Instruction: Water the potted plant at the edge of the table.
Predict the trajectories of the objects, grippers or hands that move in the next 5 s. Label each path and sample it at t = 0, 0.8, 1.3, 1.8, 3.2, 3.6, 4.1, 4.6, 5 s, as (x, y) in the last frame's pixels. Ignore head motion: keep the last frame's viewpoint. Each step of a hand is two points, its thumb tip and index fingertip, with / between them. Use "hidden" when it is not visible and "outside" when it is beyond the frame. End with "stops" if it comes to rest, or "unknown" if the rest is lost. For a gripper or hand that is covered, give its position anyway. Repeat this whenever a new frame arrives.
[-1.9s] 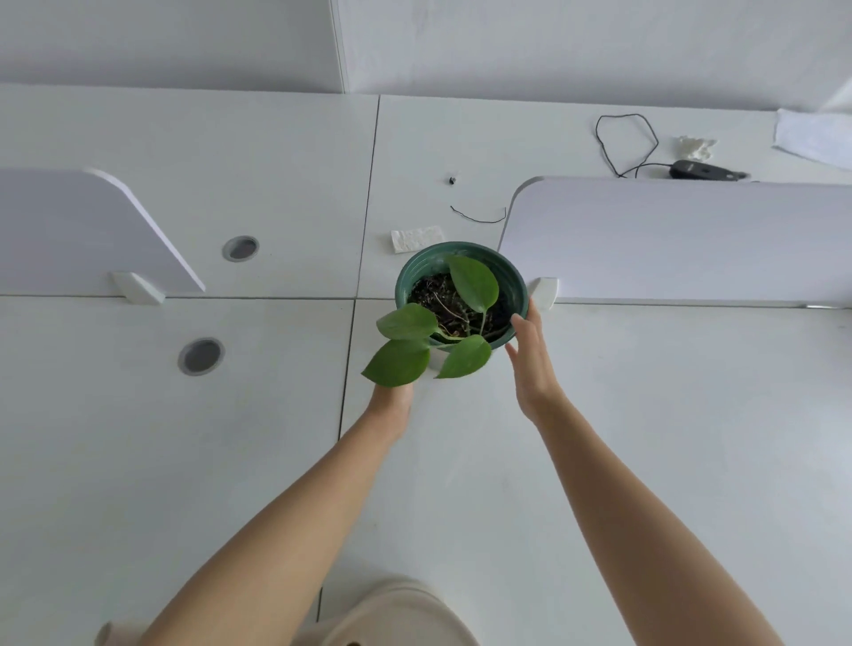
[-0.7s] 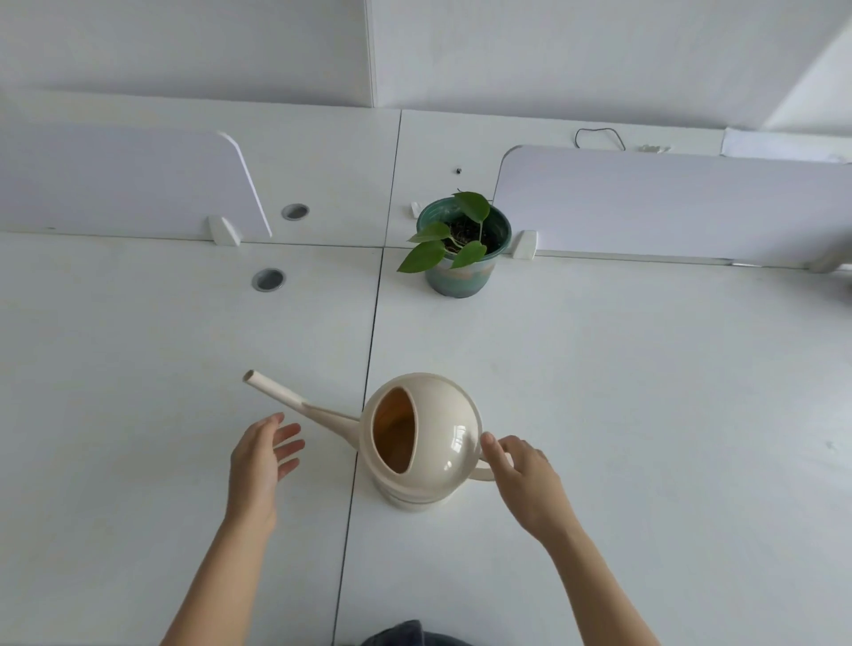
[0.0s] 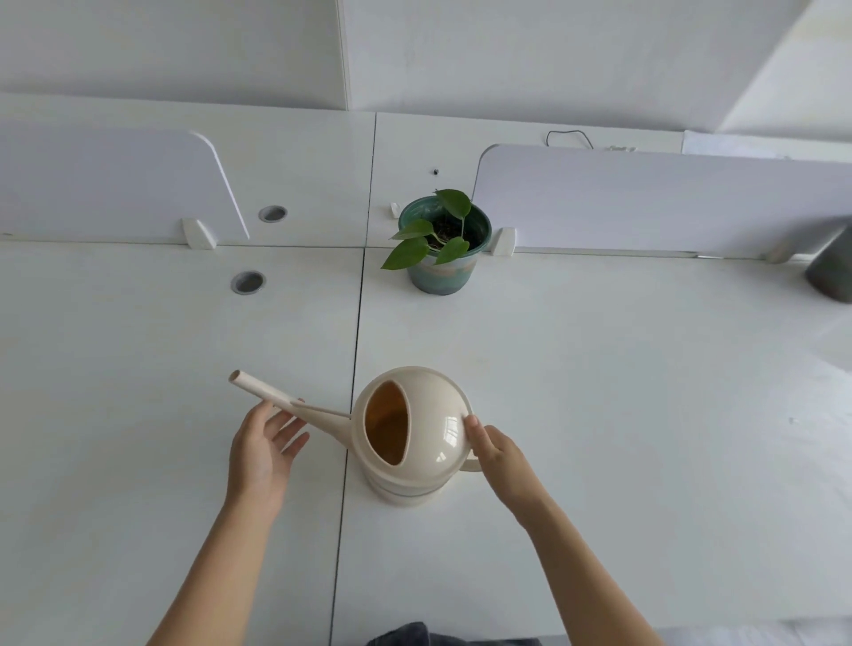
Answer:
cream watering can: (411, 433) (317, 643) outside outside outside outside outside outside outside
left hand: (276, 400)/(293, 396) outside unknown
right hand: (462, 409)/(470, 459) (360, 556)/(364, 607) outside unknown

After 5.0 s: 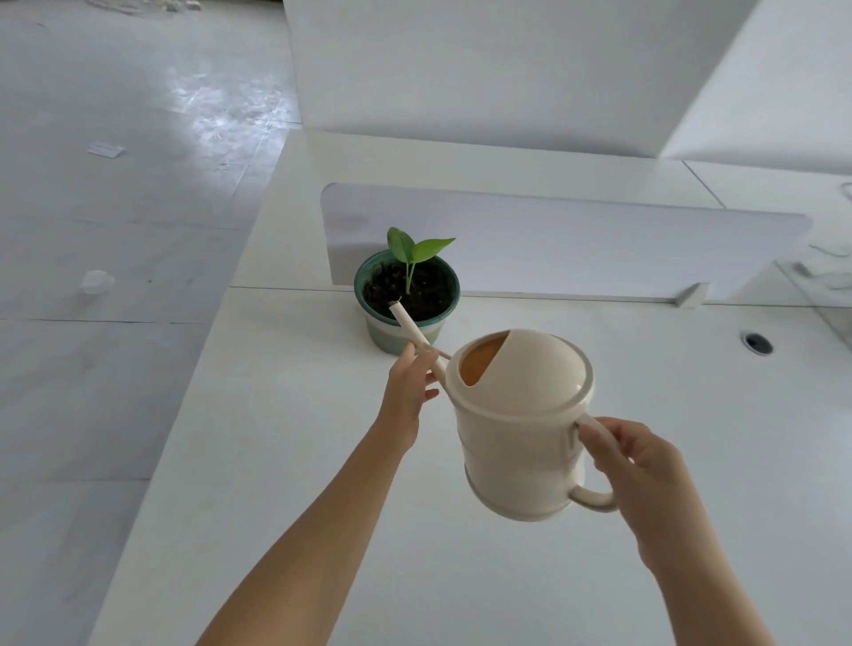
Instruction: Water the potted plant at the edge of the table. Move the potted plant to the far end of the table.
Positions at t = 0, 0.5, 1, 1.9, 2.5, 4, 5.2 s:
cream watering can: (520, 421) (544, 395) (542, 403) (561, 479) (518, 546) (411, 550) (411, 550)
left hand: (438, 351)/(443, 356) (472, 328)/(473, 332) (456, 338)/(464, 341) (464, 392)/(452, 379) (385, 486)/(397, 481) (341, 283)/(346, 283) (316, 294)/(303, 286)
right hand: (580, 420)/(575, 438) (596, 384)/(590, 402) (595, 386)/(585, 405) (629, 506)/(620, 527) (612, 576)/(621, 600) (458, 295)/(458, 288) (501, 312)/(501, 302)

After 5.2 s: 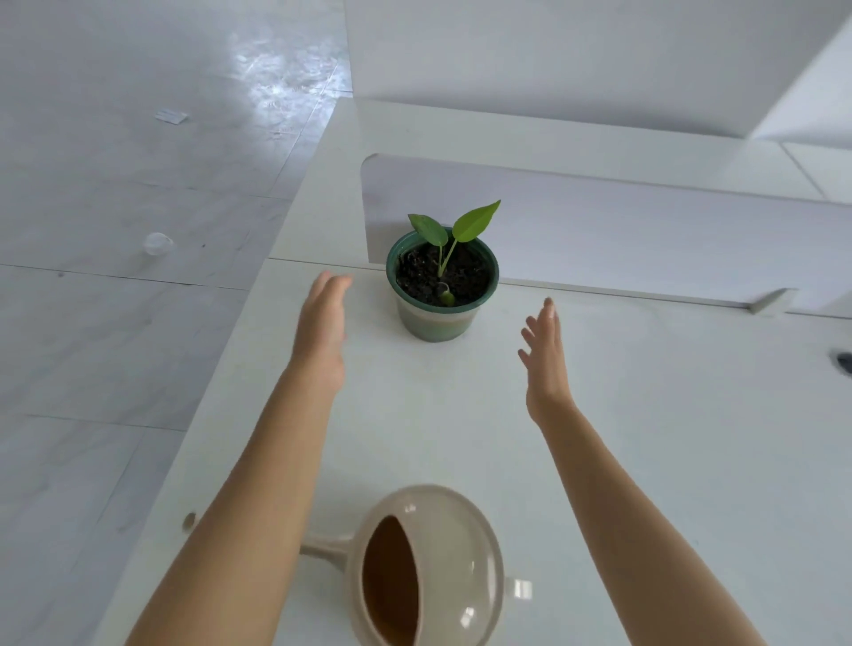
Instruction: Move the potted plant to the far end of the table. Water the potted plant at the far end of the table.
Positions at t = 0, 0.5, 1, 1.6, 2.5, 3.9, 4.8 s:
cream watering can: (425, 570) (425, 570) (428, 544) (435, 565) outside hidden hidden
left hand: (346, 274)/(334, 264) (235, 574)/(270, 570) (258, 531)/(274, 522) (261, 524)/(284, 501) outside unknown
right hand: (546, 307)/(547, 296) (561, 529)/(533, 534) (469, 589)/(497, 546) (488, 615)/(496, 619) unknown

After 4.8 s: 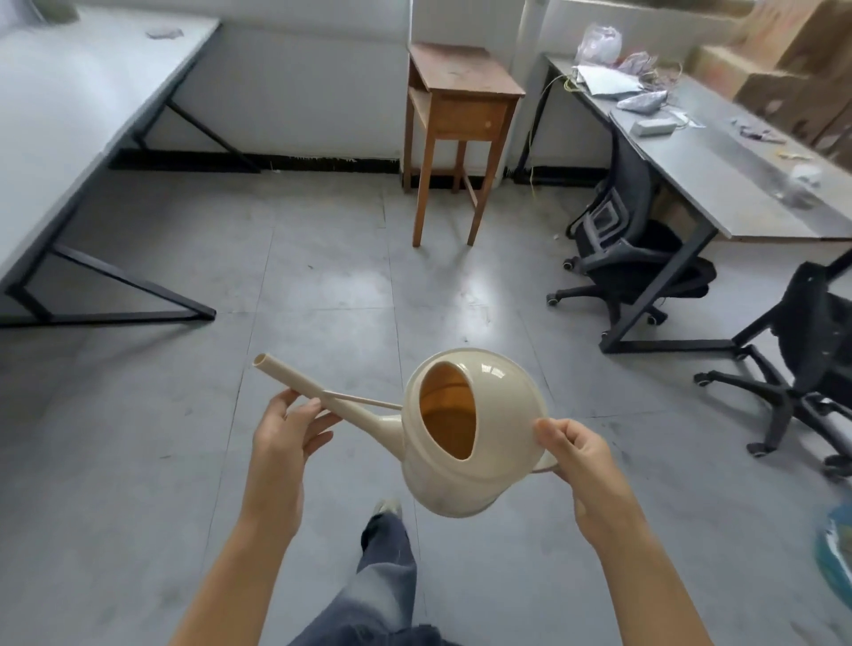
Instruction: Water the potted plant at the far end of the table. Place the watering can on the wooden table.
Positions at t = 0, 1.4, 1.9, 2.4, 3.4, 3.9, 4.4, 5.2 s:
cream watering can: (470, 429) (495, 109) (502, 81) (515, 61) (469, 23) (458, 31) stops
left hand: (316, 402)/(324, 374) (440, 88)/(438, 96) (451, 65)/(455, 64) (469, 52)/(475, 52) (433, 17)/(436, 13) (433, 16)/(422, 21) (426, 33)/(418, 34) (459, 103)/(453, 108)
right hand: (531, 432)/(524, 433) (515, 86)/(516, 107) (517, 64)/(519, 79) (533, 42)/(529, 62) (485, 14)/(481, 21) (471, 16)/(467, 32) (479, 29)/(481, 37) (482, 74)/(473, 74)

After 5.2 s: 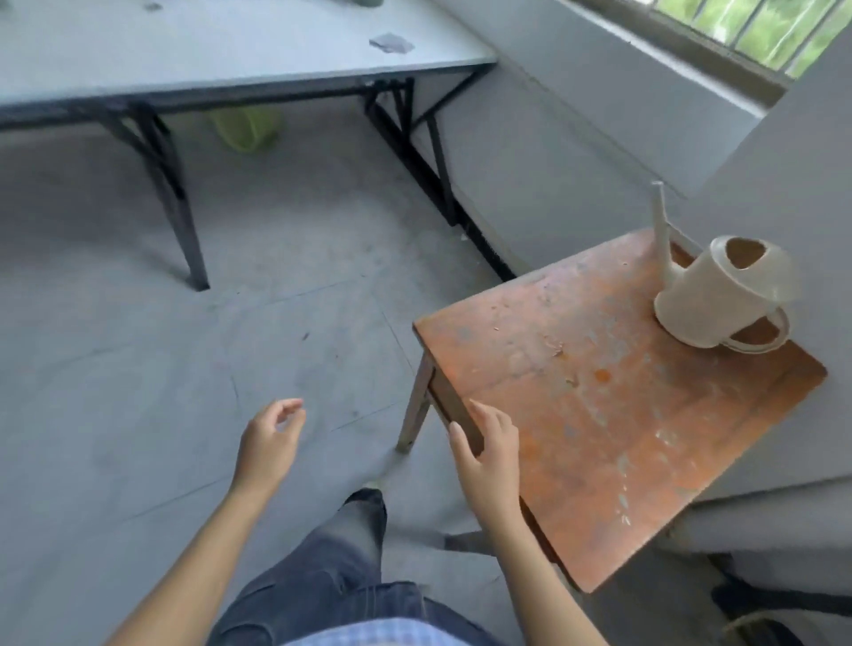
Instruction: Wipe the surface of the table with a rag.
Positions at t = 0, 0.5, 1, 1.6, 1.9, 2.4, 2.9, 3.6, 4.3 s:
gray rag: (391, 44) (391, 44) (391, 44) (391, 44) (391, 44) (391, 44) (391, 44) (389, 43) (399, 10)
left hand: (296, 411)/(299, 403) (74, 463)/(90, 458) (34, 419)/(45, 417) (182, 210)/(189, 213) (220, 169)/(228, 176) (297, 115)/(300, 125) (392, 83)/(397, 79) (359, 34)/(349, 29) (374, 41)/(358, 48)
right hand: (451, 425)/(464, 398) (235, 464)/(272, 432) (170, 415)/(208, 385) (274, 232)/(302, 222) (313, 202)/(338, 202) (359, 144)/(378, 151) (446, 97)/(460, 103) (381, 50)/(384, 57) (394, 16)/(392, 15)

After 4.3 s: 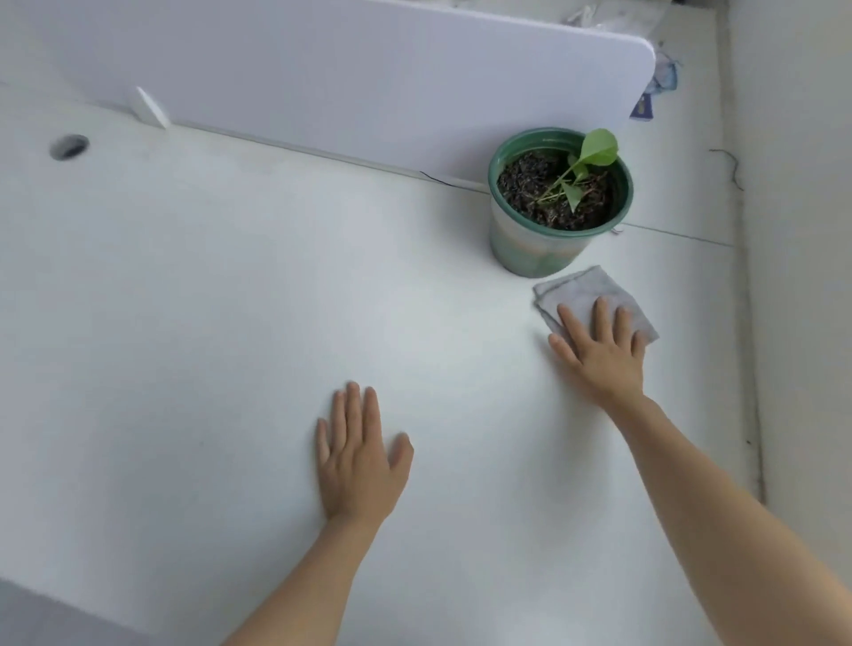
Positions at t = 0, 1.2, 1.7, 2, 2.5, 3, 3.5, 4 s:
gray rag: (594, 309) (530, 379) (498, 449) (520, 443) (618, 269) (443, 351) (466, 424) (246, 642)
left hand: (396, 438)/(368, 406) (398, 439)/(370, 405) (399, 438)/(365, 386) (397, 440)/(366, 394) (396, 437)/(364, 402) (374, 438)/(342, 398) (248, 607)/(219, 563) outside
right hand: (553, 336)/(565, 308) (497, 428)/(501, 381) (446, 489)/(462, 475) (488, 492)/(497, 464) (579, 292)/(582, 280) (404, 397)/(411, 376) (468, 500)/(458, 494) outside

